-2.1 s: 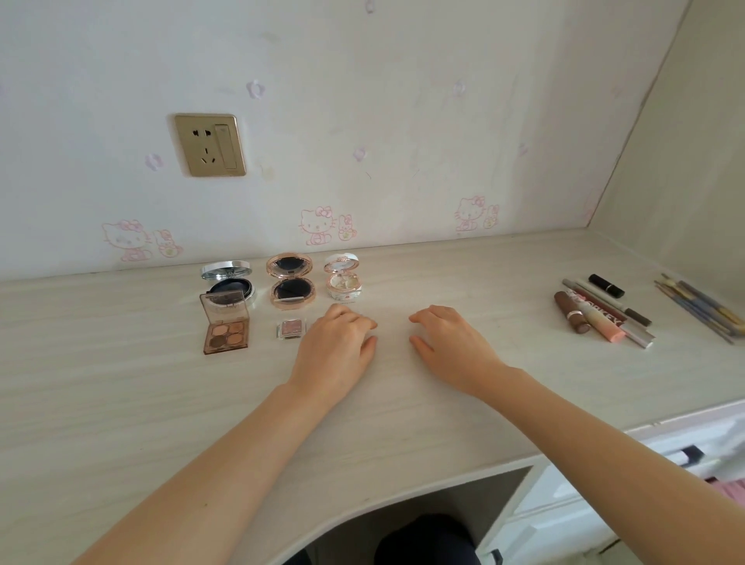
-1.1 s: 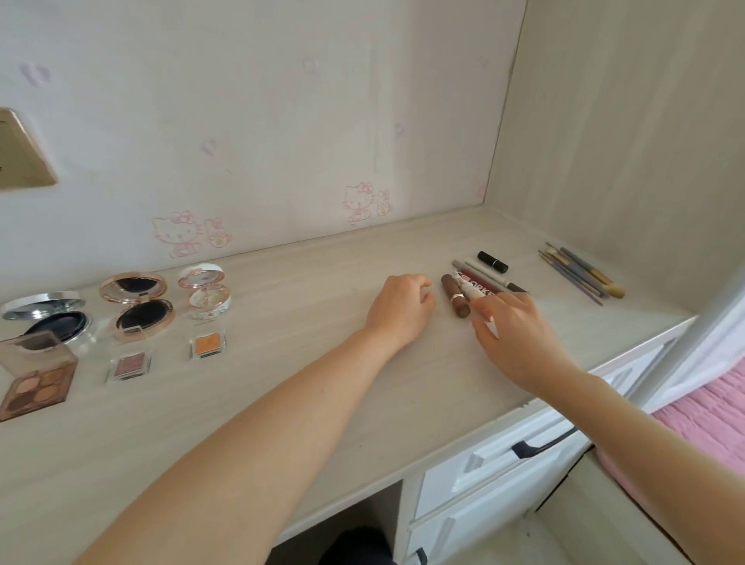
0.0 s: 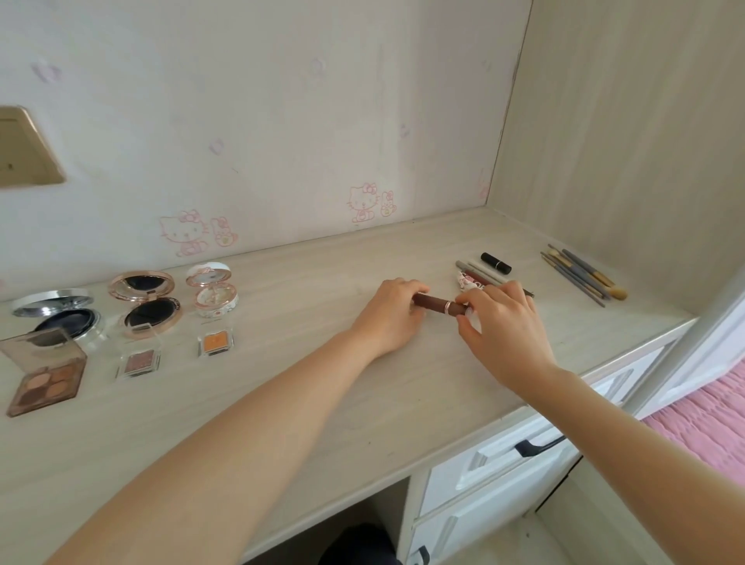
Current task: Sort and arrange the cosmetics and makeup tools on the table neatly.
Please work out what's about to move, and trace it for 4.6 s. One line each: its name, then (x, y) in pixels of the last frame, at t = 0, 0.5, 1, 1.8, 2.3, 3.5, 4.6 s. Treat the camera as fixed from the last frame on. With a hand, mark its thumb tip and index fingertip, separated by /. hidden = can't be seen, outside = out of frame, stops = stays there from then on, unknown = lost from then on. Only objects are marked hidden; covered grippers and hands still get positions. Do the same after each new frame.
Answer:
brown lipstick: (451, 308) (378, 335) (222, 386) (95, 435) (111, 433) (111, 444) (162, 426)
brown lipstick cap: (430, 302) (350, 339) (191, 379) (105, 377) (151, 419) (151, 429) (244, 380)
left hand: (419, 305)/(426, 287) (331, 347)/(342, 334) (168, 376)/(183, 366) (114, 393)/(116, 373) (143, 434)/(143, 398) (146, 447)/(131, 425) (177, 425)/(172, 415)
right hand: (462, 317)/(463, 307) (396, 335)/(386, 320) (241, 385)/(241, 375) (170, 383)/(165, 368) (178, 412)/(164, 405) (153, 435)/(139, 419) (249, 380)/(231, 359)

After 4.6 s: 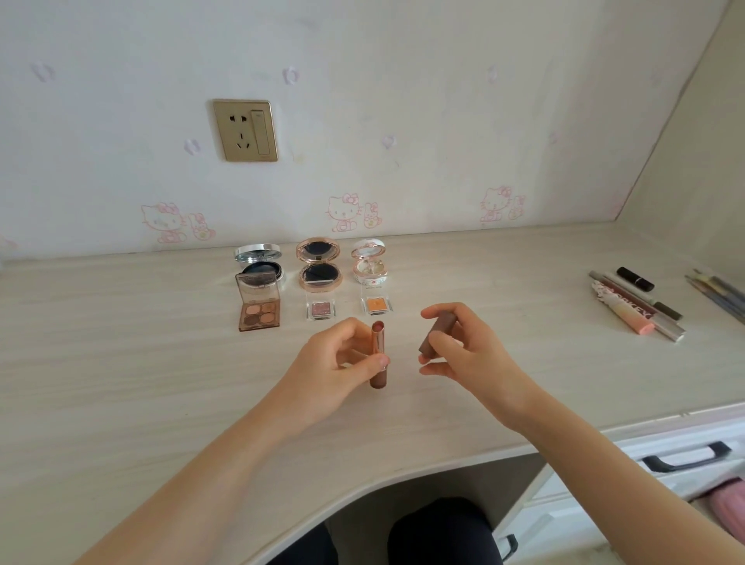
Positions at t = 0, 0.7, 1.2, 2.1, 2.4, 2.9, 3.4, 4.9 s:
brown lipstick: (378, 355) (428, 266) (418, 249) (413, 240) (413, 242) (414, 237) (414, 245) (414, 245)
brown lipstick cap: (438, 334) (465, 279) (442, 264) (429, 251) stops
left hand: (387, 357)/(382, 349) (435, 265)/(426, 270) (422, 257)/(415, 259) (416, 252)/(409, 246) (418, 253)/(408, 247) (415, 244)/(406, 233) (459, 247)/(462, 235) (631, 269)/(629, 259)
right hand: (433, 336)/(421, 317) (465, 285)/(464, 271) (442, 269)/(444, 259) (430, 262)/(430, 255) (428, 259)/(429, 255) (453, 259)/(458, 245) (534, 288)/(530, 273) (648, 286)/(649, 286)

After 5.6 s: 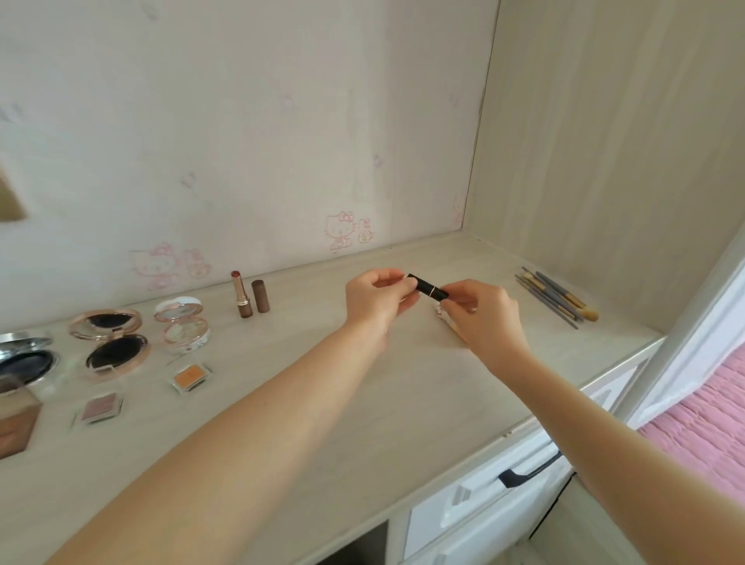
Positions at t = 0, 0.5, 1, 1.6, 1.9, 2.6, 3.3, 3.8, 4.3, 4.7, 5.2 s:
black lipstick: (436, 294) (336, 347) (226, 401) (170, 449) (173, 452) (166, 465) (148, 455) (186, 409) (250, 308) (248, 317) (239, 327)
black lipstick cap: (420, 284) (310, 337) (212, 374) (196, 433) (194, 446) (184, 459) (190, 432) (256, 391) (283, 351) (284, 338) (280, 331)
left hand: (414, 284)/(406, 278) (311, 341)/(308, 337) (218, 389)/(221, 380) (189, 443)/(195, 421) (183, 452)/(191, 434) (178, 468)/(166, 467) (163, 455)/(146, 468) (200, 405)/(207, 411) (258, 307)/(261, 320) (253, 317)/(258, 327) (242, 331)/(249, 338)
right hand: (447, 301)/(438, 293) (347, 356)/(347, 347) (235, 415)/(230, 409) (208, 436)/(194, 429) (199, 446)/(184, 432) (186, 454)/(176, 451) (201, 432)/(182, 419) (262, 393)/(248, 383) (288, 350)/(277, 346) (286, 339)/(275, 332) (282, 330)/(266, 319)

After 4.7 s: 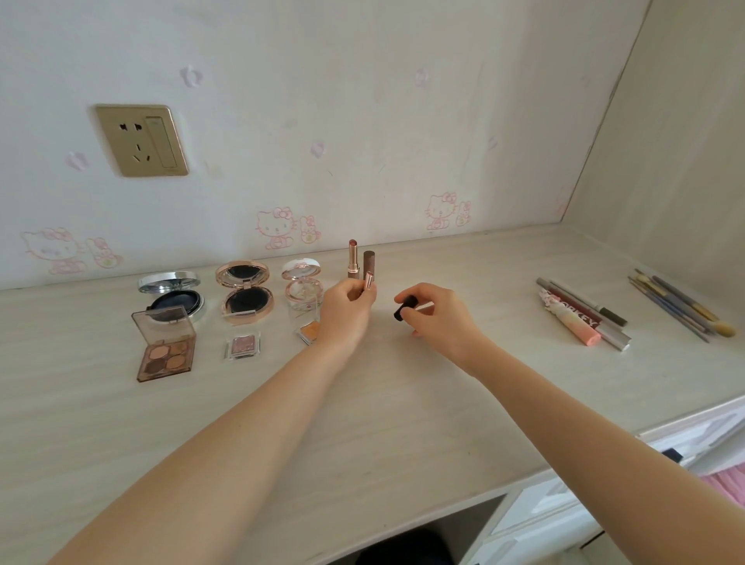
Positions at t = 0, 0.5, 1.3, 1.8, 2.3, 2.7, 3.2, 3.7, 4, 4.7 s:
black lipstick cap: (405, 308) (398, 301) (382, 286) (375, 284) stops
pink lip gloss with bunny cap: (572, 322) (572, 322) (572, 322) (572, 322) (572, 322) (572, 322) (572, 322) (568, 316) (565, 315) (541, 304)
left hand: (373, 285)/(376, 295) (364, 296)/(368, 304) (354, 283)/(355, 278) (357, 284)/(354, 278) (364, 294)/(347, 277) (389, 324)/(386, 299) (496, 327)/(500, 311) (532, 296)/(529, 280) (538, 298)/(537, 287) (517, 285)/(504, 272)
right hand: (405, 310)/(395, 302) (400, 300)/(384, 288) (382, 290)/(381, 282) (378, 291)/(378, 279) (405, 297)/(406, 279) (467, 323)/(463, 307) (579, 334)/(571, 323) (588, 319)/(579, 304) (586, 323)/(583, 315) (558, 323)/(561, 309)

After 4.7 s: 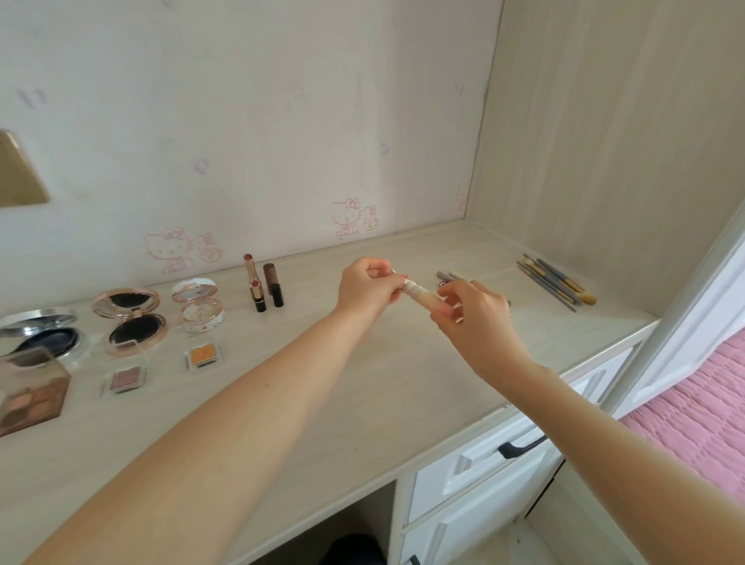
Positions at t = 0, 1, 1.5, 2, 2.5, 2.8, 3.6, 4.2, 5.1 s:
pink lip gloss with bunny cap: (424, 296) (189, 366) (149, 395) (145, 411) (149, 414) (152, 417) (149, 415) (147, 415) (154, 413)
left hand: (403, 281)/(392, 270) (220, 369)/(213, 329) (170, 402)/(151, 365) (176, 420)/(169, 410) (180, 427)/(175, 413) (182, 428)/(176, 414) (180, 427)/(171, 414) stops
right hand: (438, 311)/(440, 299) (221, 376)/(234, 387) (163, 395)/(181, 389) (159, 399)/(168, 400) (166, 404)/(175, 389) (165, 403)/(187, 378) (168, 407)/(182, 369) (176, 403)/(174, 379) (173, 396)/(199, 362)

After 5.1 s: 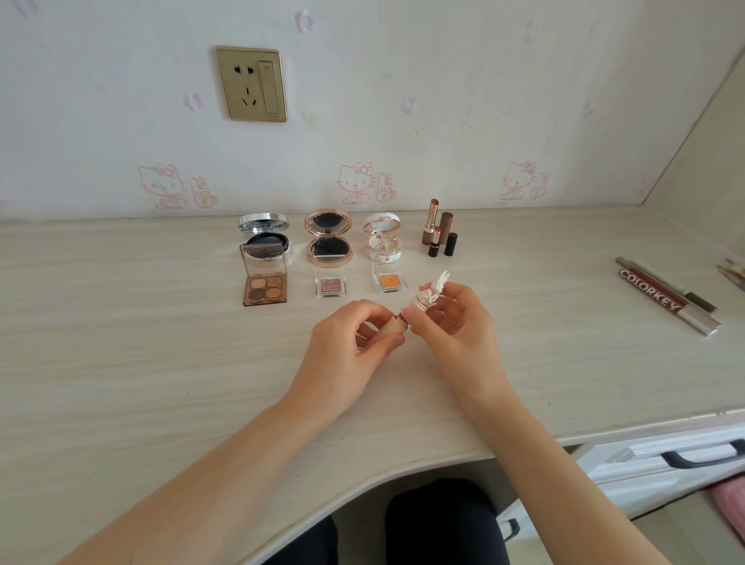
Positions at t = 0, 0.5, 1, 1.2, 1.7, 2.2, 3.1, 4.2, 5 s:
pink lip gloss with bunny cap: (404, 317) (403, 318) (406, 321) (404, 318) (439, 312) (482, 307) (439, 290) (431, 292) (436, 295)
left hand: (404, 332)/(398, 321) (404, 332)/(398, 319) (408, 339)/(401, 323) (407, 336)/(400, 323) (437, 331)/(432, 320) (486, 327)/(495, 309) (472, 319)/(452, 309) (465, 323)/(454, 290) (510, 335)/(507, 319)
right hand: (404, 308)/(422, 286) (414, 314)/(422, 288) (407, 307)/(428, 298) (411, 311)/(425, 285) (445, 292)/(447, 271) (485, 272)/(481, 258) (429, 267)/(431, 268) (422, 274)/(428, 280) (552, 313)/(543, 301)

